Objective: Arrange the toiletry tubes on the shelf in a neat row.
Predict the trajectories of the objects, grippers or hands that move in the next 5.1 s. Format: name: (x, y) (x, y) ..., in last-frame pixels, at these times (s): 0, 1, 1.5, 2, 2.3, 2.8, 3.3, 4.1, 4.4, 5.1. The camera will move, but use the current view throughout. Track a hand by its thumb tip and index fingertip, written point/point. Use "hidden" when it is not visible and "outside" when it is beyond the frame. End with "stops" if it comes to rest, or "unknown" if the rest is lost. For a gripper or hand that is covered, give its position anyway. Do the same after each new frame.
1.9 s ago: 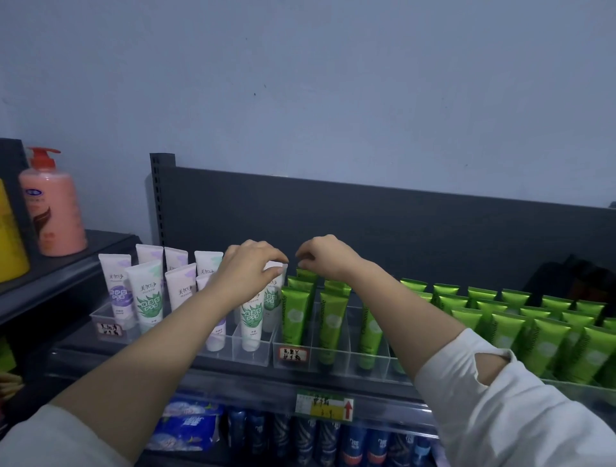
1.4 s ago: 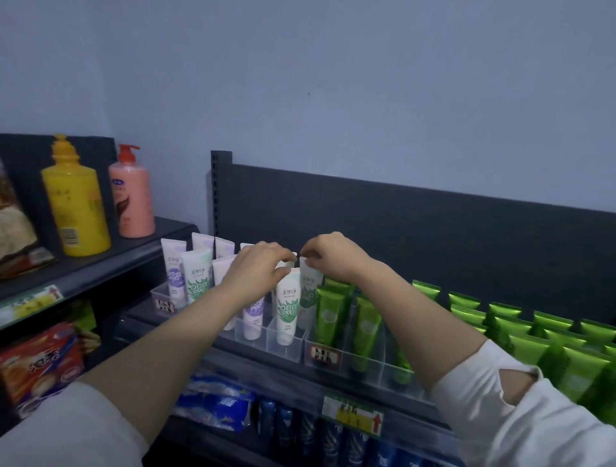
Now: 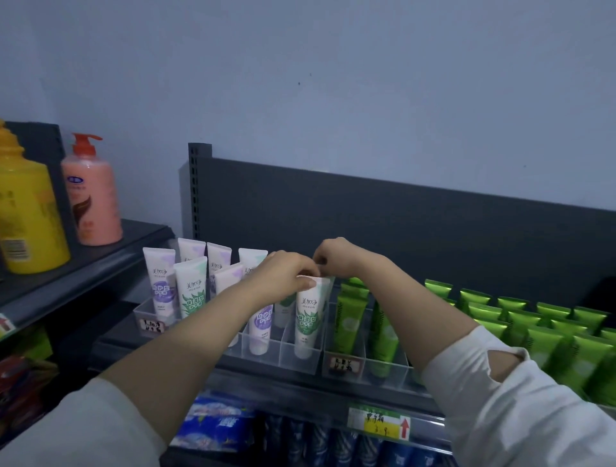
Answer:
white tube with green leaf label: (308, 316) (291, 329) stops
pale tube with purple label: (261, 321) (267, 317) (272, 315) (267, 320) stops
pale tube with purple label: (229, 287) (229, 287) (229, 287) (229, 287) (223, 306) (223, 306) (227, 307) (234, 307) stops
white tube with green leaf label: (326, 292) hidden hidden hidden hidden hidden hidden hidden (321, 271) (321, 271)
white tube with green leaf label: (284, 306) (273, 289) (278, 285) (276, 269) (278, 262) stops
white tube with green leaf label: (252, 260) (252, 260) (252, 260) (252, 260) (252, 260) (244, 283) (246, 286) (251, 288) (251, 288) hidden
pale tube with purple label: (219, 262) (219, 262) (219, 262) hidden hidden hidden hidden (216, 277) (216, 277) (224, 278)
left hand: (312, 281)/(319, 276) (267, 265)/(273, 269) (271, 265)/(280, 270) (250, 253)/(257, 250) (239, 264)/(239, 257) (232, 263)/(240, 263) (235, 264)/(244, 264) (198, 255)/(206, 249) (199, 262)/(204, 253) (206, 263)/(214, 259)
right hand: (312, 266)/(322, 272) (292, 256)/(284, 260) (290, 257)/(284, 262) (283, 257)/(282, 256) (264, 249)/(263, 244) (253, 253)/(251, 257) (256, 254)/(254, 260) (227, 246)/(226, 242) (226, 247)/(224, 242) (224, 250)/(222, 254)

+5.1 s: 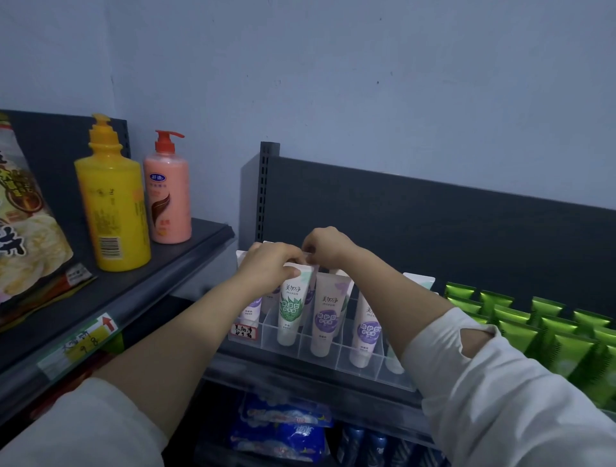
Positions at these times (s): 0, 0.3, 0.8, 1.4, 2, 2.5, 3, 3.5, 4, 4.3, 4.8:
pale tube with purple label: (250, 304) (250, 304) (250, 304) (247, 290) (256, 292) stops
pale tube with purple label: hidden hidden hidden (275, 270) (279, 268) (279, 264) (281, 263) (281, 265) (279, 260) (278, 257) (276, 253)
left hand: (297, 269)/(305, 265) (297, 269)/(305, 265) (296, 264)/(304, 259) (258, 256)/(265, 246) (267, 253)/(274, 254) (264, 252)/(275, 255) (263, 253)/(275, 257) (272, 248)/(286, 246) (289, 248)/(297, 244) (310, 261)/(316, 250) (307, 264)/(312, 273)
right hand: (308, 255)/(304, 258) (309, 254)/(304, 258) (311, 257)/(306, 255) (281, 242)/(276, 236) (285, 244)/(279, 251) (283, 247)/(276, 236) (287, 250)/(281, 239) (289, 251)/(285, 242) (304, 247)/(299, 233) (323, 258)/(326, 260) (333, 276)/(341, 283)

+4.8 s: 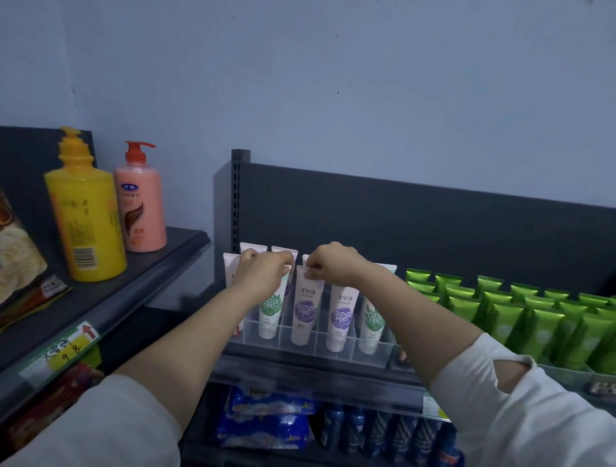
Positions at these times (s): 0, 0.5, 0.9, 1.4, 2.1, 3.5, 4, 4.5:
white tube with green leaf label: (372, 321) (372, 321) (372, 321) (404, 317) (410, 316) (437, 313) stops
pale tube with purple label: (341, 315) (341, 315) (344, 310) (349, 315) (360, 311) stops
shiny lime green tube: hidden hidden hidden hidden hidden (429, 279) (416, 276) (419, 278)
left hand: (282, 261)/(288, 269) (285, 255)/(294, 258) (334, 264)/(341, 252) (359, 275)/(362, 284) (378, 273)/(375, 263) (424, 282)/(415, 284) (409, 268)/(405, 268) (412, 267)/(408, 269)
right hand: (306, 271)/(314, 276) (303, 270)/(301, 268) (345, 259)/(339, 259) (389, 284)/(383, 286) (388, 281)/(378, 270) (430, 266)/(419, 257) (414, 269)/(407, 268) (418, 271)/(409, 271)

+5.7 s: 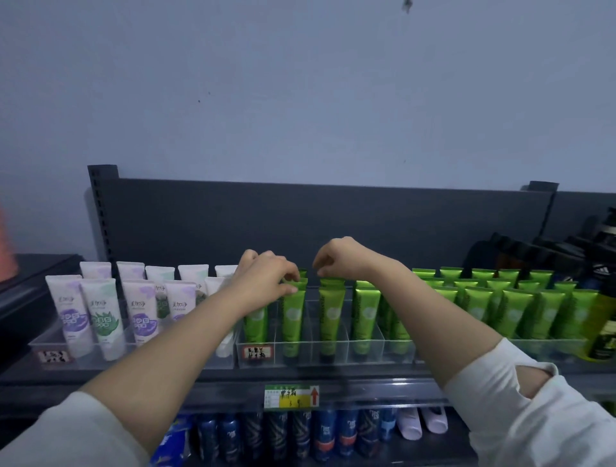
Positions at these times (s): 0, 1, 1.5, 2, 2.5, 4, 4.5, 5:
left hand: (299, 280)/(300, 272) (307, 281)/(304, 279) (319, 255)/(321, 258) (314, 259)/(316, 263) (315, 262)/(319, 260) (338, 260)/(341, 258) (371, 275)/(368, 275) (363, 278)/(363, 288)
right hand: (319, 271)/(313, 269) (332, 288)/(330, 286) (335, 265)/(329, 260) (328, 262)/(321, 264) (326, 267)/(321, 264) (360, 258)/(350, 259) (375, 276)/(369, 277) (372, 292)/(367, 289)

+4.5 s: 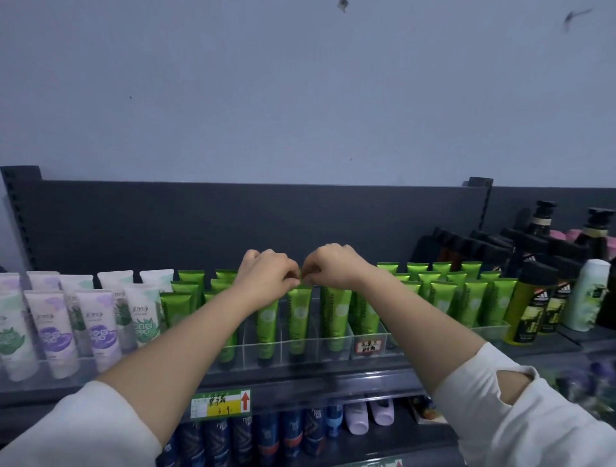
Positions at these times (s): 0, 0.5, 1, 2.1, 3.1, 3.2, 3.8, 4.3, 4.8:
shiny lime green tube: (299, 320) (304, 317) (304, 318) (292, 300) stops
left hand: (301, 274)/(299, 274) (294, 277)/(295, 287) (297, 274)/(301, 274) (390, 281)/(389, 270) (384, 258)/(386, 250) (381, 257)/(382, 250) (382, 258)/(382, 255) (397, 258)/(397, 256) (382, 260)/(382, 257)
right hand: (305, 275)/(302, 276) (303, 291)/(300, 288) (314, 284)/(310, 280) (404, 281)/(393, 270) (405, 260)/(393, 257) (399, 258)/(385, 257) (398, 264)/(389, 257) (429, 264)/(417, 259) (389, 266)/(380, 265)

